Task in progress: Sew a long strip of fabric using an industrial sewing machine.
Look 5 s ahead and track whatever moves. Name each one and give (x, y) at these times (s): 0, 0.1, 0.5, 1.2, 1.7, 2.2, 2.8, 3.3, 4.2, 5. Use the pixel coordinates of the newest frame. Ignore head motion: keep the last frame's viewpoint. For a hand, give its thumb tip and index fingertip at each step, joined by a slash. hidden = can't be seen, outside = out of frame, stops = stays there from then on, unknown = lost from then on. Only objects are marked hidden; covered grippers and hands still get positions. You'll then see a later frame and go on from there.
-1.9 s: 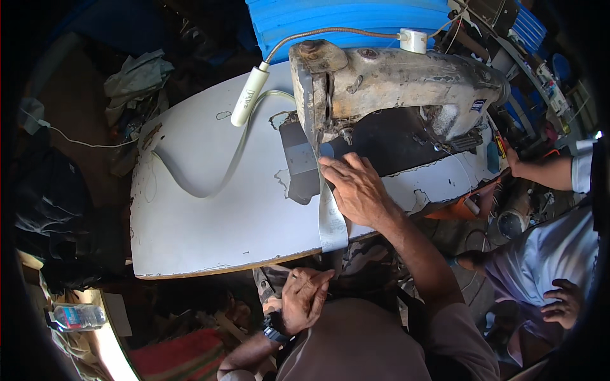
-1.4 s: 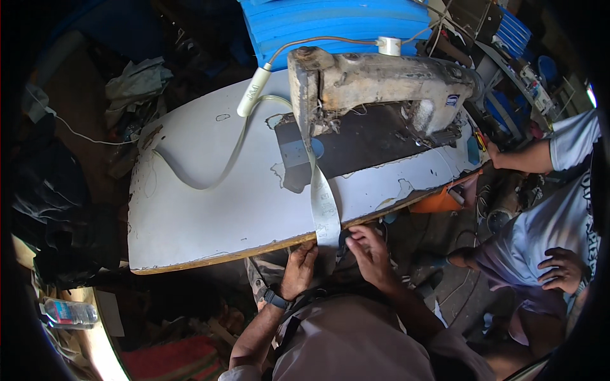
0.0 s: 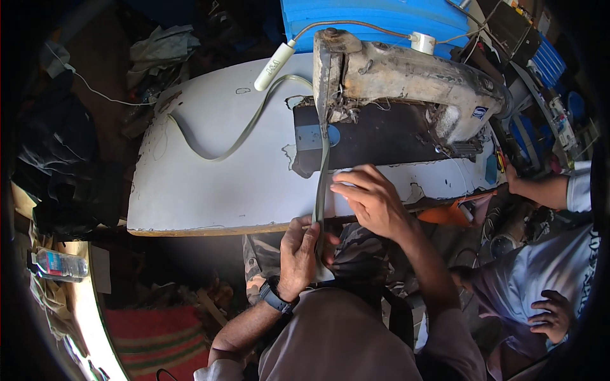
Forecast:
long pale green fabric strip: (325, 145) (326, 143) (326, 144) (324, 129) (325, 127) (324, 138) (324, 140) (323, 138) (327, 141) (325, 127)
left hand: (313, 223)/(320, 222) (313, 222)/(320, 221) (319, 229)/(314, 226) stops
right hand: (348, 198)/(336, 187) (343, 192)/(329, 182) (341, 187)/(331, 173) (341, 147)/(330, 145) (341, 150)/(330, 147) (337, 173)/(330, 173) (331, 189)/(326, 187) (330, 185)/(331, 187) (340, 173)/(333, 170) (337, 153)/(338, 154)

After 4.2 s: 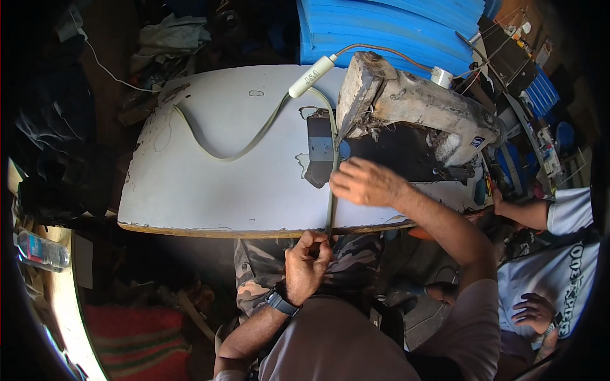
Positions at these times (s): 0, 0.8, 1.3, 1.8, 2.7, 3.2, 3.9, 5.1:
long pale green fabric strip: (335, 154) (335, 141) (335, 147) (336, 157) (335, 153) (335, 147) (335, 148) (335, 158)
left hand: (325, 243)/(326, 240) (324, 242)/(320, 226) (323, 240)/(323, 235) (323, 240)/(317, 227) (325, 246)/(325, 238) (323, 246)/(324, 235) (320, 240)/(318, 232) (321, 241)/(323, 231)
right hand: (344, 186)/(338, 182) (343, 167)/(344, 167) (345, 174)/(343, 175) (339, 199)/(339, 197) (342, 180)/(339, 176) (351, 168)/(336, 165) (346, 173)/(337, 172) (342, 212)/(336, 208)

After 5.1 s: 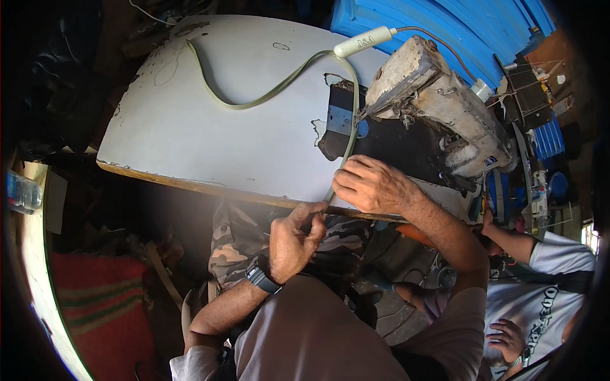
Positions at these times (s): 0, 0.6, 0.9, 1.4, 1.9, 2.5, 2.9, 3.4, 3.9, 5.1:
long pale green fabric strip: (353, 133) (353, 132) (358, 134) (355, 130) (352, 123) (353, 118) (354, 120) (352, 130) (355, 125) (354, 125)
left hand: (317, 217)/(322, 206) (325, 219)/(328, 212) (326, 206)/(344, 187) (326, 199)/(344, 188) (321, 201)/(342, 189) (328, 201)/(347, 187) (331, 200)/(348, 188) (328, 204)/(348, 191) stops
right hand: (346, 191)/(341, 185) (340, 210)/(336, 197) (353, 206)/(354, 197) (370, 151)/(367, 144) (364, 139)/(350, 130) (362, 143)/(351, 131) (355, 145)/(348, 135) (356, 168)/(349, 158) (361, 153)/(351, 144) (362, 155)/(354, 140)

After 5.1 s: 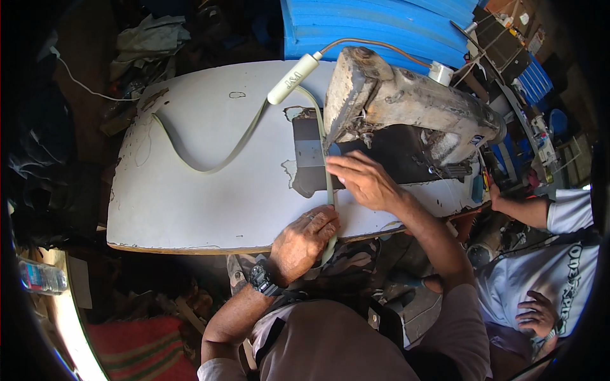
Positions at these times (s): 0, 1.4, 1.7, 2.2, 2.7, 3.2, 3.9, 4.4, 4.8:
left hand: (322, 235)/(337, 221) (325, 232)/(334, 219) (326, 229)/(335, 217) (321, 223)/(334, 211) (325, 214)/(334, 203) (325, 211)/(335, 199) (322, 211)/(331, 201) (320, 205)/(331, 193) (321, 199)/(331, 186)
right hand: (343, 178)/(331, 166) (341, 187)/(329, 174) (342, 187)/(330, 173) (342, 184)/(330, 169) (344, 180)/(328, 166) (343, 176)/(330, 170) (343, 188)/(332, 179) (344, 185)/(331, 173) (343, 181)/(332, 165)

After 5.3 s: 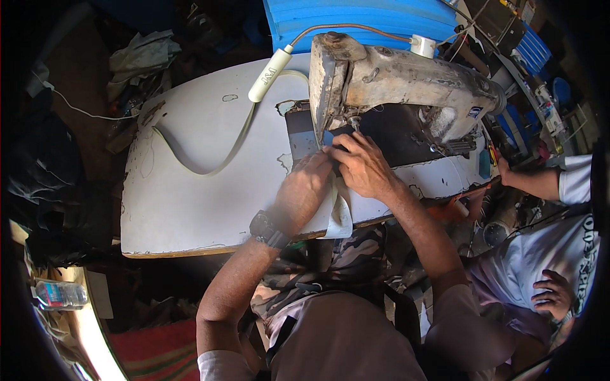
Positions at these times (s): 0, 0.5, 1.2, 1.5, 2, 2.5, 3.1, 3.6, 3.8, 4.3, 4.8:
long pale green fabric strip: (319, 144) (317, 143) (320, 152) (322, 154) (322, 159) (323, 155) stops
left hand: (321, 176)/(328, 164) (315, 170)/(324, 158) (330, 245)/(348, 239) (327, 242)/(352, 237) (336, 243)/(347, 243) (331, 242)/(331, 234) (335, 242)/(332, 235) (337, 246)/(332, 239) (337, 244)/(332, 238) (337, 246)/(331, 238) (336, 244)/(329, 233)
right hand: (341, 164)/(332, 149) (343, 243)/(350, 229) (346, 267)/(343, 258) (351, 271)/(358, 247) (346, 274)/(343, 258) (334, 186)/(329, 179) (335, 218)/(331, 217) (340, 211)/(337, 205) (338, 174)/(326, 174) (336, 183)/(333, 183) (339, 214)/(338, 208)

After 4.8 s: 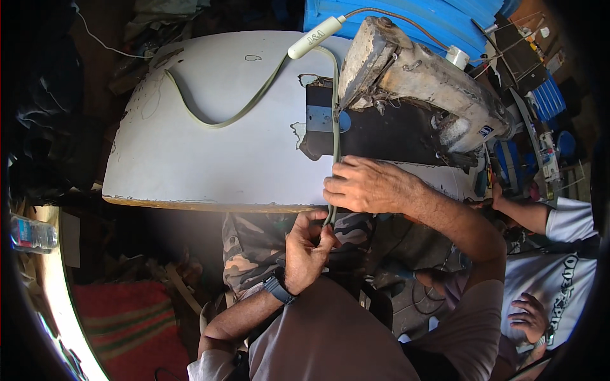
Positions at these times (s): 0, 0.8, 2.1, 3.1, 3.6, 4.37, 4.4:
long pale green fabric strip: (336, 131) (335, 123) (334, 126) (328, 131) (325, 142) (332, 130) (333, 130)
left hand: (330, 226)/(324, 213) (328, 231)/(331, 216) (326, 232)/(326, 217) (317, 201)/(327, 182) (308, 214)/(332, 183) (325, 216)/(336, 187) (324, 216)/(335, 188)
right hand: (339, 197)/(339, 190) (341, 143)/(334, 139) (337, 212)/(331, 198) (329, 222)/(330, 209) (447, 184)/(461, 181) (341, 185)/(334, 164) (342, 192)/(335, 171)

